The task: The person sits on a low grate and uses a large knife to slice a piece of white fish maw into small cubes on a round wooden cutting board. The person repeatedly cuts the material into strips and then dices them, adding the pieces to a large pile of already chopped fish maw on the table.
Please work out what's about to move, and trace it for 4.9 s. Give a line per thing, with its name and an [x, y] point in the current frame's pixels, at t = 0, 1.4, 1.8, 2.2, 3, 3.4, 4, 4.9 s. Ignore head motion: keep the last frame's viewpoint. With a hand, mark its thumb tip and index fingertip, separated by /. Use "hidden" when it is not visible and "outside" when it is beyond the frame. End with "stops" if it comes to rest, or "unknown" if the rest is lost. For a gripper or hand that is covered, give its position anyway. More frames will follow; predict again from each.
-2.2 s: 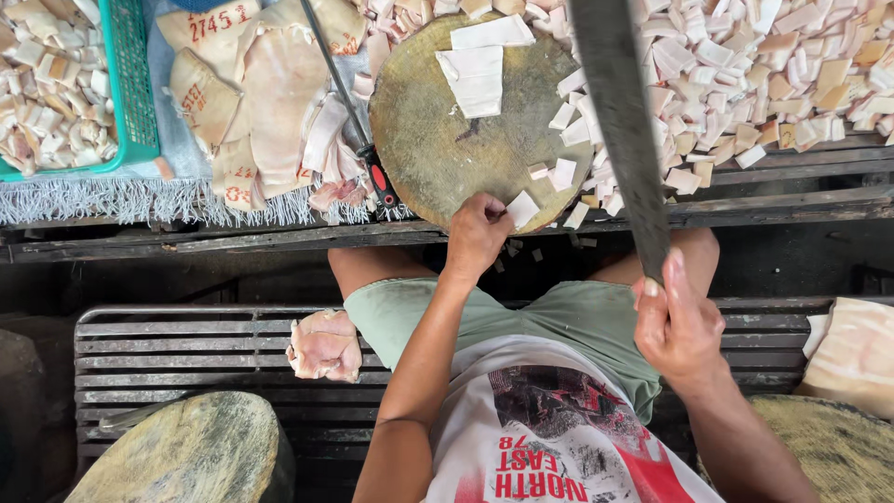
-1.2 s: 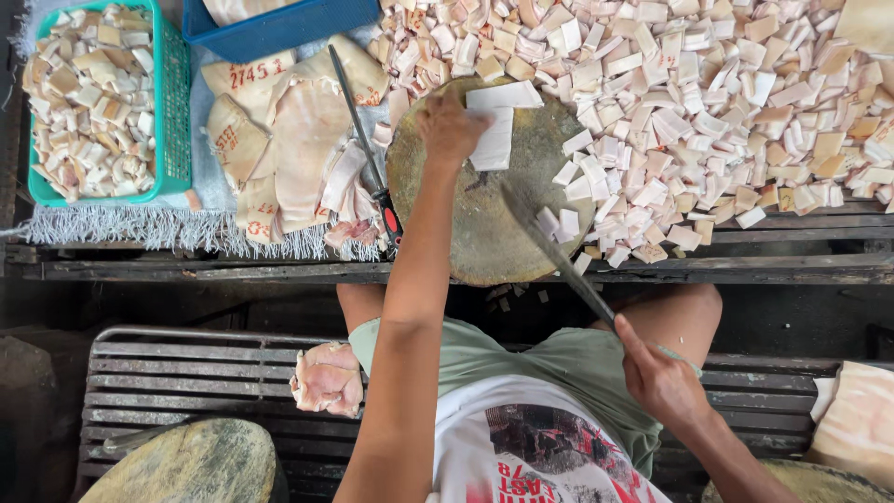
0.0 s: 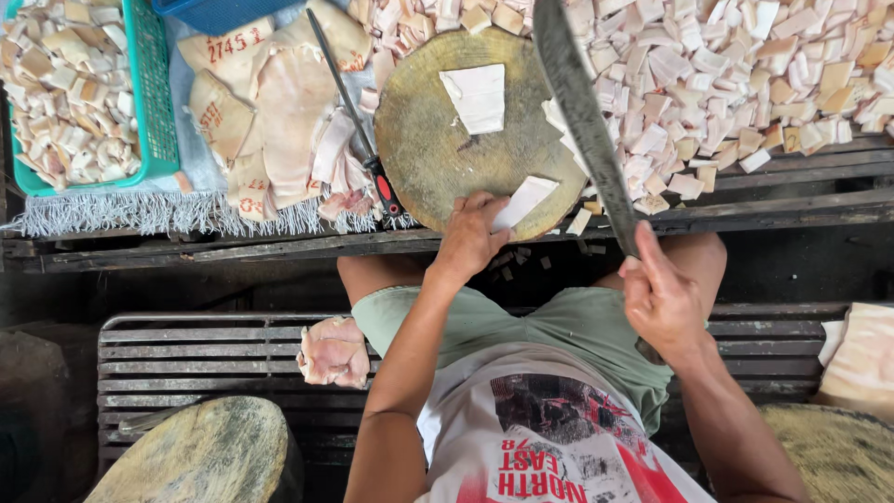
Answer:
large machete-like knife: [601, 161] [582, 190] [619, 166] [569, 200] [581, 186] [605, 177] [472, 243] [540, 211]
white fish maw strip with slanted end: [522, 203] [517, 215] [517, 215] [511, 224] hidden hidden hidden hidden
wide trapezoid fish maw slab: [475, 98] [475, 98] [475, 98] [475, 98] [489, 115] [470, 160] [435, 245] [492, 210]
left hand: [504, 235]/[503, 203] [506, 241]/[500, 224] [508, 239]/[501, 225] [485, 220]/[481, 206] [497, 106]/[487, 88] [469, 149]/[473, 140] [437, 236]/[428, 232] [495, 237]/[495, 191]
right hand: [639, 267]/[649, 225] [599, 289]/[595, 247] [636, 292]/[651, 259] [615, 299]/[620, 253] [637, 269]/[632, 225] [640, 269]/[642, 226] [532, 311]/[517, 271] [585, 291]/[579, 253]

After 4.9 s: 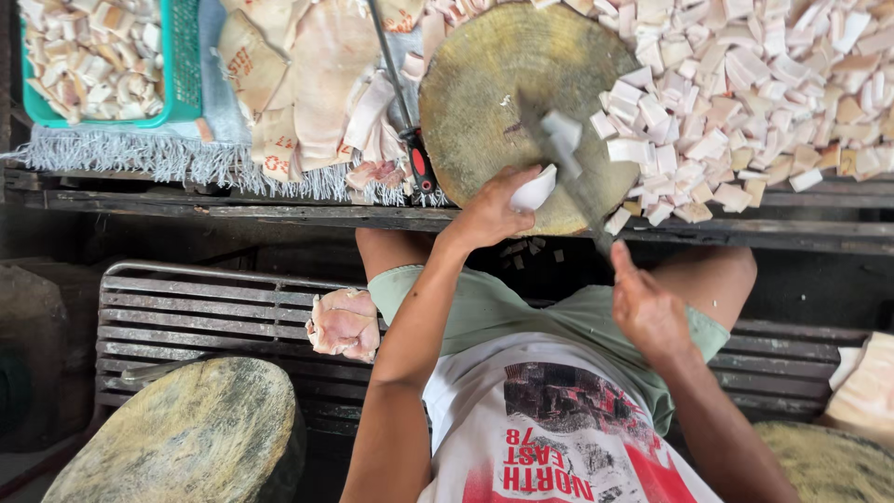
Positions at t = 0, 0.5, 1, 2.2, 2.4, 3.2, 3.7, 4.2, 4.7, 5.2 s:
large machete-like knife: [583, 196] [656, 155] [599, 198] [608, 193] [672, 168] [669, 167] [574, 229] [634, 159] [590, 196] [580, 204]
wide trapezoid fish maw slab: [534, 189] [558, 187] [545, 192] [538, 202] [537, 196] [537, 196] hidden hidden hidden hidden
narrow white fish maw strip: hidden hidden hidden hidden [577, 119] [573, 128] [480, 113] [549, 200] stops
left hand: [531, 218]/[538, 169] [552, 210]/[555, 163] [517, 216]/[527, 196] [520, 214]/[526, 200] [547, 133]/[566, 100] [566, 129]/[548, 124] [459, 123]/[453, 100] [533, 218]/[532, 184] [539, 218]/[529, 201] [539, 223]/[531, 205]
right hand: [619, 284]/[620, 245] [672, 265]/[695, 223] [637, 289]/[641, 247] [639, 283]/[649, 235] [675, 260]/[697, 213] [679, 262]/[695, 217] [633, 312]/[628, 269] [667, 273]/[680, 232] [635, 298]/[639, 254] [622, 296]/[625, 250]

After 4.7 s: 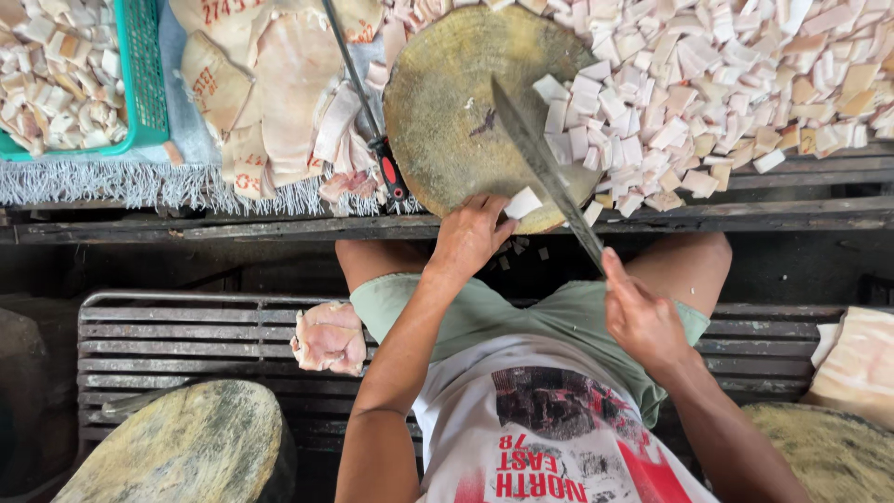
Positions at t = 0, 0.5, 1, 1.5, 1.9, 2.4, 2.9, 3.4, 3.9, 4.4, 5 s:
large machete-like knife: [562, 198] [554, 206] [671, 159] [575, 217] [578, 195] [575, 174] [556, 207] [564, 189] [720, 17] [630, 61] [405, 80]
small white fish maw strip: hidden hidden [560, 96] [467, 89] [519, 189] [514, 193] [507, 201] hidden hidden hidden hidden
long thick pale fish maw strip: [337, 124] [337, 124] [337, 124] [337, 124] [337, 124] [337, 124] [337, 124] [337, 124] [337, 124] [337, 124] [336, 104]
left hand: [515, 223]/[504, 207] [515, 228]/[506, 211] [546, 106]/[573, 71] [462, 99]/[463, 86] [509, 188]/[515, 174] [477, 186]/[477, 179] [499, 220]/[500, 212] [504, 207]/[495, 179] [623, 66]/[640, 18] [534, 83]/[539, 55] [341, 125]/[334, 99]
right hand: [614, 295]/[612, 252] [601, 294]/[600, 248] [670, 245]/[691, 198] [629, 308]/[627, 262] [623, 284]/[621, 243] [622, 283]/[631, 245] [612, 295]/[607, 251] [648, 255]/[625, 221] [749, 105]/[753, 56] [638, 136]/[650, 85] [433, 141]/[434, 98]

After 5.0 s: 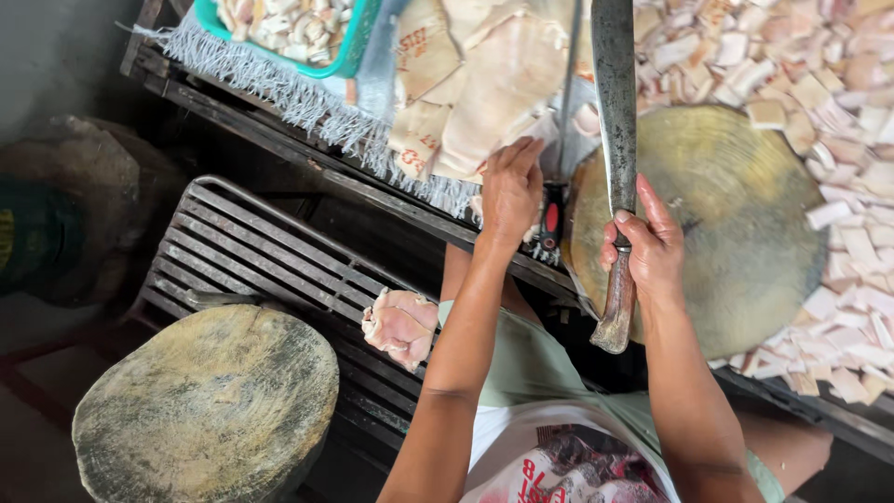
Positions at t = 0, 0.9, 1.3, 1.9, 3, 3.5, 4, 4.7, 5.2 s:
large machete-like knife: [619, 147] [665, 169] [838, 327] [821, 317] [866, 338] [825, 326] [801, 324] [687, 361] [795, 244]
long thick pale fish maw strip: [528, 137] [570, 172] [691, 291] [694, 303] [685, 298] [672, 301] [666, 305] [626, 315] hidden
left hand: [534, 164]/[540, 139] [554, 179]/[564, 155] [694, 305]/[698, 279] [682, 329]/[692, 296] [688, 328]/[688, 297] [672, 329]/[673, 300] [677, 336]/[671, 308] [654, 326]/[644, 315] [699, 249]/[703, 229]
right hand: [620, 215]/[637, 174] [661, 243]/[685, 197] [791, 412]/[842, 375] [793, 436]/[838, 413] [815, 456]/[874, 434] [797, 455]/[846, 429] [781, 458]/[826, 437] [728, 469]/[739, 424] [780, 324]/[804, 283]

